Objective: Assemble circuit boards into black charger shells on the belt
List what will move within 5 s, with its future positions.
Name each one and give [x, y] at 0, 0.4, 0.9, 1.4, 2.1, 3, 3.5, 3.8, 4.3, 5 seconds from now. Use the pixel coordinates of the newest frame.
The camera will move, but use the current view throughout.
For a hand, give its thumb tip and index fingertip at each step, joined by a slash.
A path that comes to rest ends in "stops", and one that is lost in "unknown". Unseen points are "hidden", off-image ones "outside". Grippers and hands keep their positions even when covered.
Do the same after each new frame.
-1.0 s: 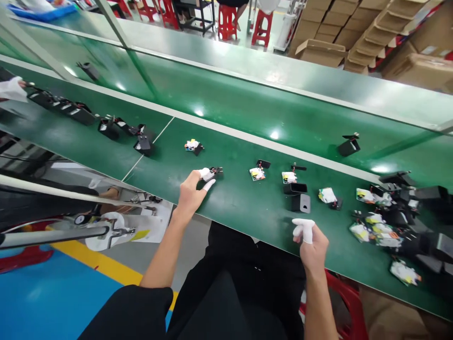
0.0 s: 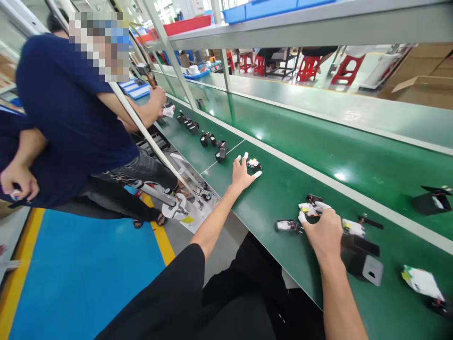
circuit board with plug cover: [253, 163] [267, 178] [268, 179] [246, 178] stops
circuit board with plug cover: [308, 209] [305, 214] [313, 210] [402, 304] [366, 304] outside outside outside [367, 305] [370, 307]
black charger shell: hidden hidden hidden hidden hidden hidden outside [361, 316] [324, 272] [316, 275]
left hand: [260, 175]/[251, 163] [265, 187]/[269, 173] [274, 186]/[274, 174] [317, 202]/[336, 186] outside unknown
right hand: [304, 214]/[315, 207] [303, 217]/[312, 211] [305, 206]/[315, 206] [371, 296]/[400, 296] [341, 287]/[375, 311] outside outside [391, 331]/[422, 333] [355, 298]/[379, 299] [356, 301]/[381, 305]

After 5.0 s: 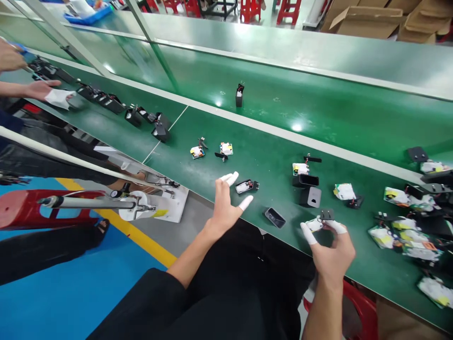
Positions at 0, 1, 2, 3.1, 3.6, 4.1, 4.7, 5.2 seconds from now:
black charger shell with board inside: [246, 187] [217, 175] [216, 138] [211, 153] stops
circuit board with plug cover: [314, 225] [312, 225] [313, 225] [313, 225] hidden hidden [318, 225] [326, 230]
black charger shell: [275, 217] [275, 217] [275, 217] [275, 217] [275, 217] [278, 223] [278, 225] [282, 223]
left hand: [250, 197]/[241, 179] [222, 180]/[213, 171] [217, 130]/[213, 138] [218, 156]/[211, 155] [269, 228]/[266, 193] [284, 236]/[288, 215] [279, 239]/[279, 219] [283, 228]/[286, 208]

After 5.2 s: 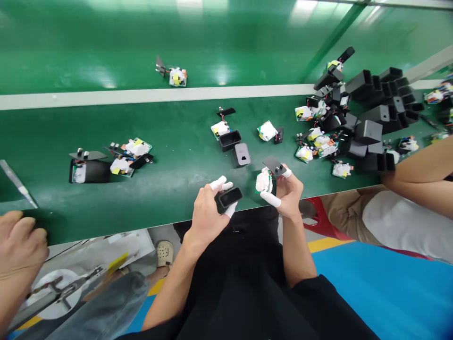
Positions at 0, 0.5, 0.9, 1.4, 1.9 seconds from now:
circuit board with plug cover: [264, 181] [270, 180] [273, 181] [270, 184] [297, 217]
black charger shell: [229, 198] [235, 175] [235, 175] [241, 182] [248, 212]
left hand: [233, 201]/[224, 182] [242, 190]/[223, 177] [237, 190]/[241, 162] [249, 187]/[242, 171] [253, 227]/[258, 186]
right hand: [258, 193]/[269, 175] [263, 195]/[274, 172] [266, 195]/[277, 172] [264, 201]/[273, 175] [297, 254]/[306, 203]

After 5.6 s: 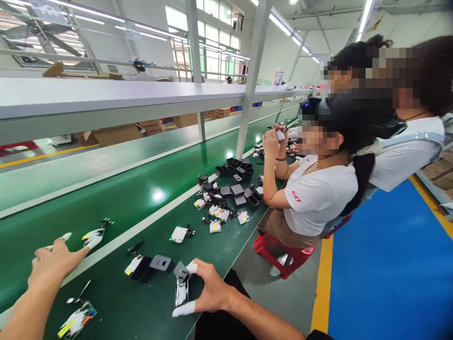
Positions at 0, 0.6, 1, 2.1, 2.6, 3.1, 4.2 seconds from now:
circuit board with plug cover: [182, 289] [184, 281] [186, 283] outside [158, 333] [161, 317] [160, 331]
black charger shell: [181, 295] [185, 285] [185, 288] outside [161, 337] [156, 326] outside
circuit board with plug cover: [93, 236] [162, 221] [171, 221] stops
right hand: [171, 334]/[182, 284] [175, 318]/[188, 278] [178, 306]/[189, 278] outside/[151, 323] outside/[156, 322] [173, 319]/[166, 293] outside/[168, 307]

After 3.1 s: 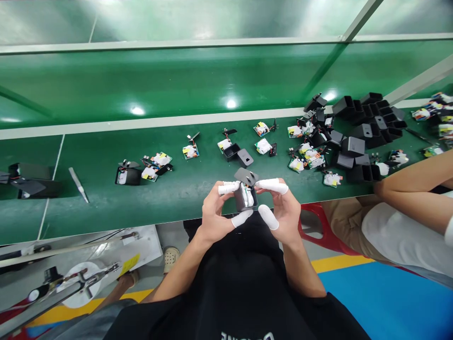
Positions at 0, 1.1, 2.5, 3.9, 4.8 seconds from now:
circuit board with plug cover: [248, 196] [249, 206] [235, 214] hidden hidden
black charger shell: [243, 198] [228, 207] [229, 214] [233, 197] [236, 197]
left hand: [251, 213]/[238, 188] [232, 223]/[222, 195] [240, 235]/[227, 200] [228, 210]/[217, 187] [229, 207]/[223, 190]
right hand: [257, 206]/[260, 186] [252, 228]/[256, 196] [232, 232]/[236, 207] [239, 204]/[238, 186] [242, 197]/[240, 189]

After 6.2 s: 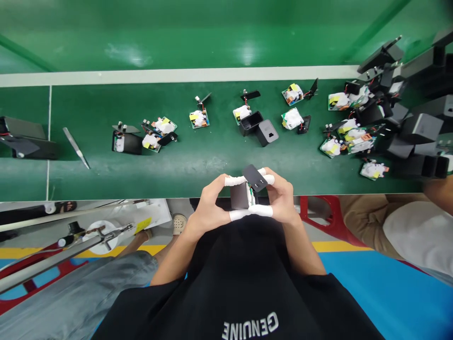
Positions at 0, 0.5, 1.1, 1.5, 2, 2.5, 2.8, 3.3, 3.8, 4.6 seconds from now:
circuit board with plug cover: [251, 195] [288, 197] [280, 206] [269, 206] [265, 206] [265, 207] [264, 207] [260, 200] hidden hidden
black charger shell: [240, 196] [250, 192] [255, 200] [251, 201] [250, 202] [250, 202] [250, 202] [258, 199] [254, 191] [252, 177]
left hand: [249, 215]/[242, 183] [253, 211]/[248, 176] [260, 224]/[256, 182] [255, 220]/[251, 184] [255, 222]/[251, 187] [255, 223]/[251, 187] [255, 223]/[250, 186] [266, 224]/[257, 184] [261, 216]/[248, 177] [245, 183]/[243, 167]
right hand: [246, 213]/[250, 189] [295, 219]/[300, 181] [276, 238]/[299, 192] [264, 233]/[280, 192] [259, 229]/[273, 198] [258, 233]/[272, 199] [258, 229]/[271, 202] [259, 224]/[276, 189] [252, 209]/[266, 184] [263, 181]/[256, 172]

